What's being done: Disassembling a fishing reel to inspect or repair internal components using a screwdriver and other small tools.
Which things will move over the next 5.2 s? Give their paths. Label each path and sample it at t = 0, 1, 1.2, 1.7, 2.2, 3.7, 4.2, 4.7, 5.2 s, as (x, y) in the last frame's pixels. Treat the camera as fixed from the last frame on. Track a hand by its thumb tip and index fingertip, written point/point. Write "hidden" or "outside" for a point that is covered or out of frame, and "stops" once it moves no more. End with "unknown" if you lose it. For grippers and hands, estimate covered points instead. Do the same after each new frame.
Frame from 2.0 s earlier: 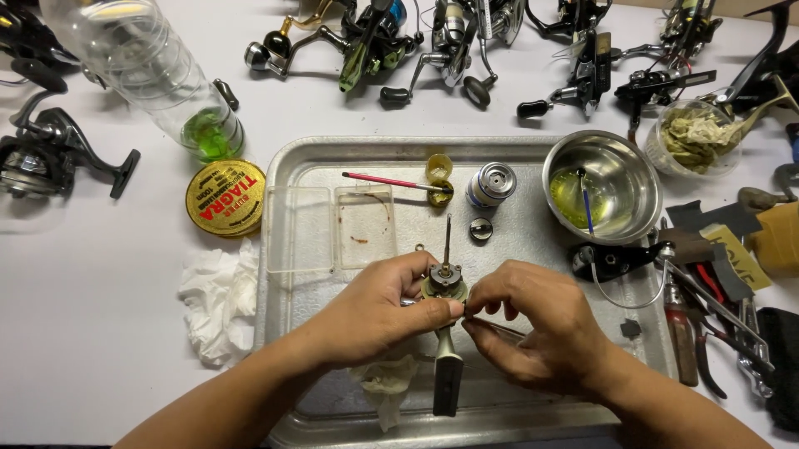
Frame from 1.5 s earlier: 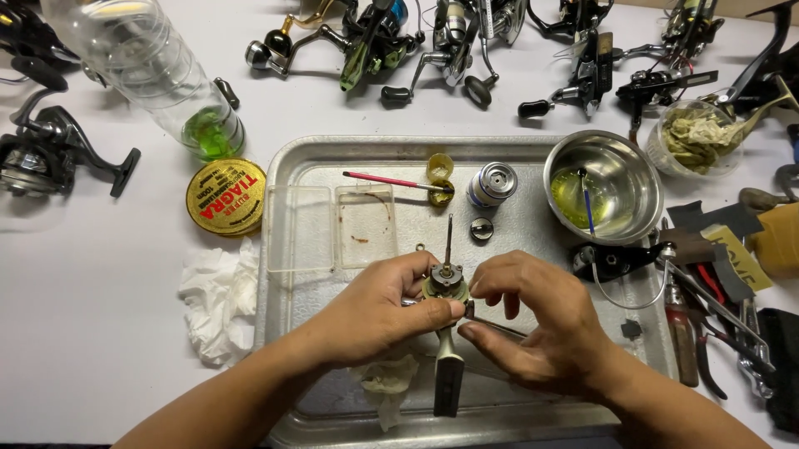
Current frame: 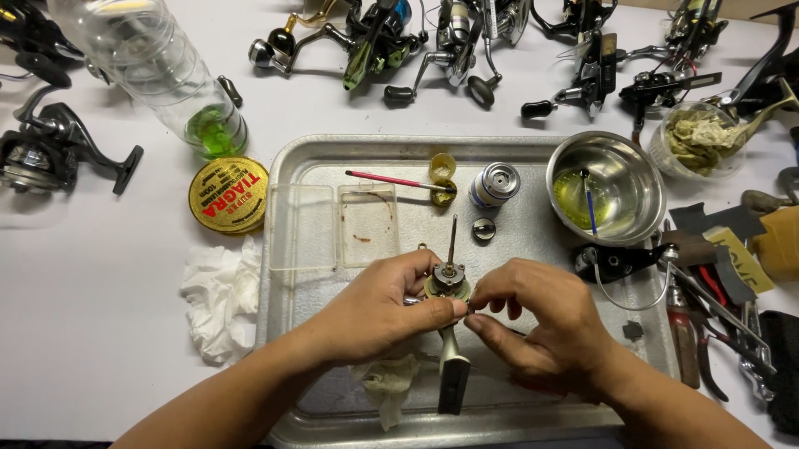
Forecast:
right hand: (470, 317)/(477, 302) (464, 317)/(478, 304) (466, 313)/(477, 301) (465, 318)/(478, 301) (466, 314)/(476, 302) (467, 321)/(475, 313) (467, 307)/(473, 300) (471, 317)/(478, 287) (466, 320)/(475, 284)

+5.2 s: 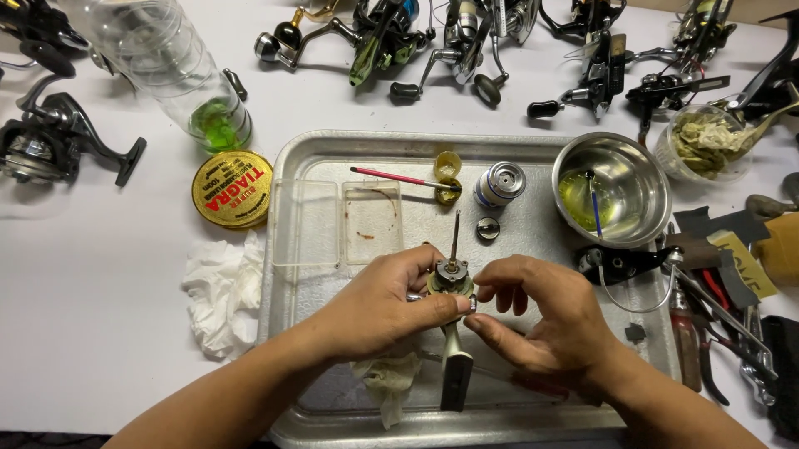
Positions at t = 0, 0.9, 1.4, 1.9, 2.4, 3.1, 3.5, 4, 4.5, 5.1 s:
right hand: (471, 319)/(481, 283) (468, 318)/(478, 292) (472, 312)/(483, 295) stops

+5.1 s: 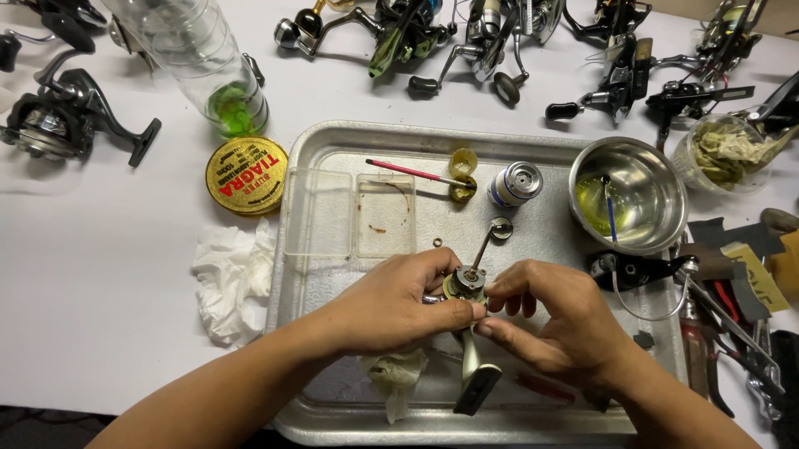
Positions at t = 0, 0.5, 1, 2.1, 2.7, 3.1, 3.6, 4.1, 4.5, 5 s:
partly disassembled silver fishing reel: (463, 308) (464, 309) (466, 304) (466, 300) (471, 302) (468, 289) (480, 280) (528, 239) (506, 285) (531, 242)
left hand: (482, 310)/(454, 302) (484, 310)/(455, 304) (484, 304)/(458, 301) (482, 298)/(463, 296) (489, 305)/(470, 291) (480, 284)/(458, 281) (490, 297)/(480, 254) (469, 302)/(482, 267) (432, 236)/(412, 243) (477, 315)/(457, 300)
right hand: (479, 327)/(499, 301) (478, 329)/(499, 300) (483, 315)/(497, 298) (487, 306)/(493, 295) (492, 302)/(500, 304) (526, 334)/(496, 298) (514, 368)/(504, 373) (567, 300)/(552, 297) (567, 357)/(550, 364) (588, 314)/(566, 307)

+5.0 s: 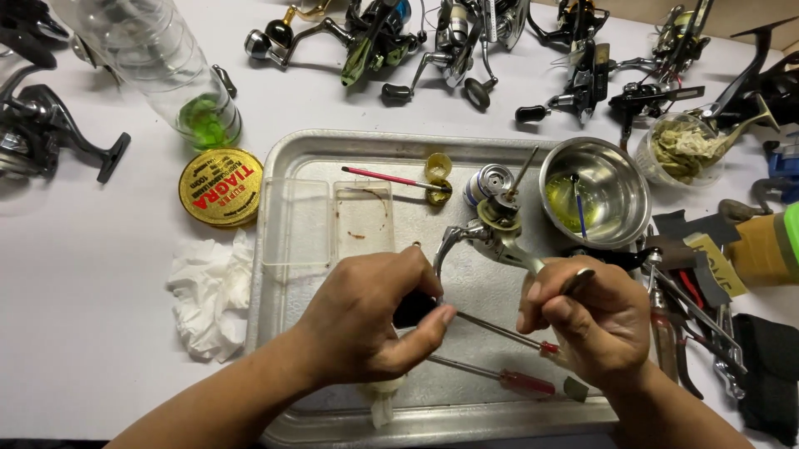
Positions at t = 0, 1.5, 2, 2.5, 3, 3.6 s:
partly disassembled silver fishing reel: (498, 239) (492, 266) (491, 246) (507, 229) (502, 261) (497, 256)
left hand: (450, 312)/(431, 299) (395, 226)/(386, 227) (455, 321)/(443, 313) (434, 289)/(423, 279) (411, 248)/(400, 248) (457, 294)/(427, 275)
right hand: (553, 305)/(534, 300) (586, 317)/(569, 319) (547, 292)/(528, 294) (582, 289)/(571, 287) (589, 294)/(564, 301) (598, 280)/(577, 291)

